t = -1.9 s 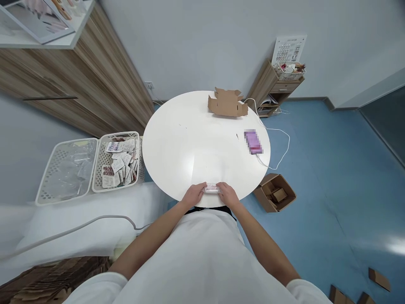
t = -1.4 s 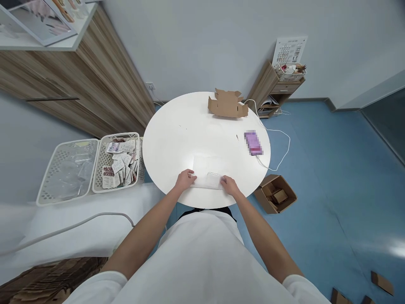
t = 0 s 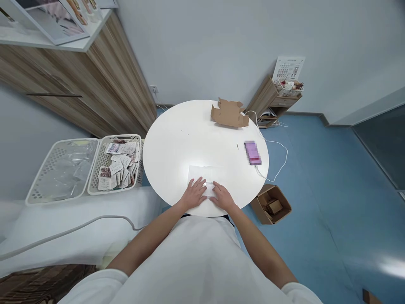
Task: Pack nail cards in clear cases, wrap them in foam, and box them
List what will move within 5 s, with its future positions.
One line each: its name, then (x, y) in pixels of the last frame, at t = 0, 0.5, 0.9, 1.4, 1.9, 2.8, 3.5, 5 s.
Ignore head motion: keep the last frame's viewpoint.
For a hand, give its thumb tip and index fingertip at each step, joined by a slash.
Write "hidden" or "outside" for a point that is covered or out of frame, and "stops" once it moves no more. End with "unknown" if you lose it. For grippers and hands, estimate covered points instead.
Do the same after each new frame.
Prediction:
left hand: (206, 198)/(208, 189) (207, 202)/(211, 190) (206, 203)/(210, 190) (203, 203)/(211, 191) (194, 195)/(182, 192) (214, 193)/(216, 191) (211, 203)/(211, 187) (199, 188)/(194, 185)
right hand: (211, 199)/(211, 192) (219, 196)/(226, 188) (214, 192)/(212, 190) (214, 200)/(209, 193) (213, 194)/(213, 189) (215, 190)/(214, 189) (212, 198)/(208, 188) (214, 186)/(217, 178)

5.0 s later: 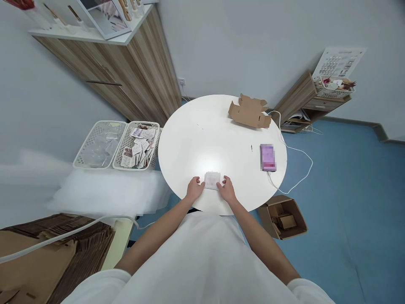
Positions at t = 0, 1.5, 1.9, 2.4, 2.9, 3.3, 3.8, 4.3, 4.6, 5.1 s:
white foam wrapping sheet: (212, 180) (172, 145) stops
left hand: (203, 183)/(200, 179) (168, 155)/(165, 149) (167, 154)/(164, 148) (167, 168)/(166, 163) (167, 196)/(169, 194) (152, 208)/(153, 204) (70, 264)/(64, 258) (61, 284)/(65, 280) (47, 289)/(63, 283) outside/(42, 291)
right hand: (218, 184)/(223, 177) (176, 151)/(179, 145) (175, 150)/(178, 144) (187, 172)/(189, 166) (193, 189)/(192, 184) (176, 200)/(174, 195) (95, 238)/(93, 228) (51, 272)/(50, 247) (54, 253)/(60, 240) (35, 258)/(52, 241)

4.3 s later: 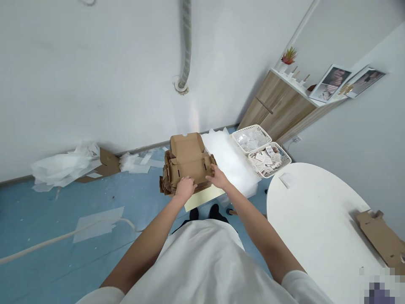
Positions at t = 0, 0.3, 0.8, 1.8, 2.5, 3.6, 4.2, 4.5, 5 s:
brown cardboard mailer box: (189, 159) (190, 159) (190, 156) (226, 152) (315, 227) (316, 246) (315, 242) (319, 238) (311, 238)
left hand: (197, 186)/(195, 185) (194, 181)/(193, 185) (189, 180)/(191, 179) (212, 181)/(193, 171) (290, 222)/(286, 212) (286, 236)/(297, 230) (296, 242)/(300, 244) (300, 246)/(321, 235) (294, 245)/(315, 238)
right hand: (207, 178)/(211, 165) (216, 171)/(215, 166) (214, 166)/(215, 164) (255, 171)/(260, 159) (359, 282)/(361, 268) (331, 270)/(336, 261) (337, 258)/(334, 257) (340, 255)/(334, 252) (311, 262)/(340, 256)

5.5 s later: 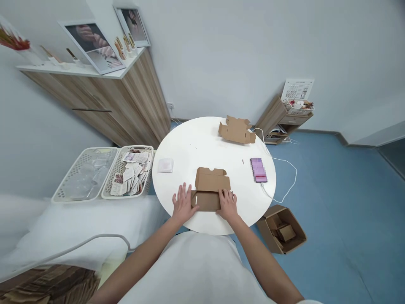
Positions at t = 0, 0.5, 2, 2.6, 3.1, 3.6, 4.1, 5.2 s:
brown cardboard mailer box: (211, 190) (208, 191) (207, 193) (212, 191) (221, 188) (222, 188) (222, 186) (222, 179)
left hand: (197, 207)/(190, 186) (182, 204)/(186, 197) (191, 205)/(193, 202) (209, 217)/(204, 189) (219, 212)/(211, 185) (221, 211)/(212, 186) (217, 207)/(207, 190) (213, 202)/(207, 192)
right hand: (217, 212)/(219, 190) (215, 214)/(218, 192) (211, 220)/(215, 192) (221, 216)/(219, 190) (239, 197)/(243, 188) (235, 198)/(234, 195) (236, 198)/(237, 196) (238, 200)/(236, 193)

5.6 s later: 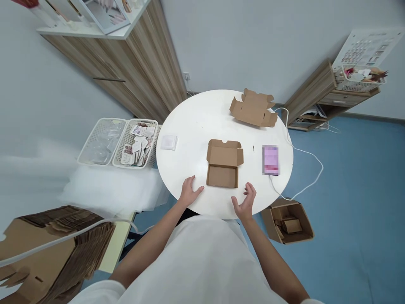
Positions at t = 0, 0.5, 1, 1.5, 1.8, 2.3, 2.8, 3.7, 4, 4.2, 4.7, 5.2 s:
white foam wrapping sheet: (168, 142) (168, 142) (169, 143) (172, 157) (177, 167) (218, 178) (221, 180) (219, 177) (219, 177) (219, 177) hidden hidden
brown cardboard mailer box: (223, 165) (223, 165) (223, 165) (223, 165) (223, 165) (223, 165) (223, 165) (224, 164) (223, 159) (222, 163) (222, 171) (220, 175)
left hand: (202, 187)/(195, 176) (167, 155)/(161, 148) (165, 147)/(167, 143) (173, 162)/(173, 160) (178, 171)/(179, 168) (211, 177)/(213, 173) (213, 182)/(217, 179) (207, 151)/(209, 157) (209, 156)/(212, 153) (204, 165)/(211, 156) (200, 164)/(204, 162) (209, 176)/(204, 170)
right hand: (233, 196)/(245, 184) (181, 162)/(184, 156) (177, 145)/(180, 146) (182, 162)/(185, 162) (189, 173)/(192, 172) (226, 181)/(228, 177) (229, 181)/(228, 177) (249, 157)/(243, 159) (242, 155)/(237, 152) (240, 167)/(237, 156) (243, 180)/(239, 164) (235, 178)/(236, 173)

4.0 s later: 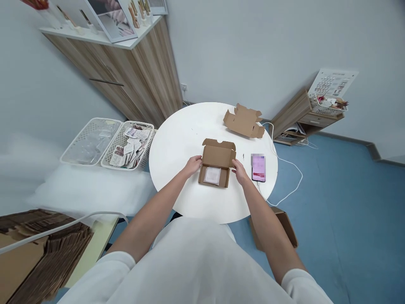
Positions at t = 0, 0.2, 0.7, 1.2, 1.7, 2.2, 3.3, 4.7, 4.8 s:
brown cardboard mailer box: (216, 165) (214, 168) (214, 176) (212, 180) (203, 186) (196, 184) (199, 179) stops
left hand: (203, 161)/(205, 159) (197, 169)/(204, 162) (193, 168)/(197, 167) (201, 180)/(197, 175) (186, 189)/(186, 180) (181, 189)/(185, 183) (188, 180)/(189, 173) (186, 175)/(187, 170) (186, 175)/(187, 172)
right hand: (233, 161)/(229, 159) (231, 172)/(229, 162) (233, 185)/(230, 169) (226, 183)/(227, 179) (211, 200)/(218, 190) (203, 201)/(210, 188) (215, 177)/(213, 182) (212, 184)/(216, 178) (213, 183)/(215, 178)

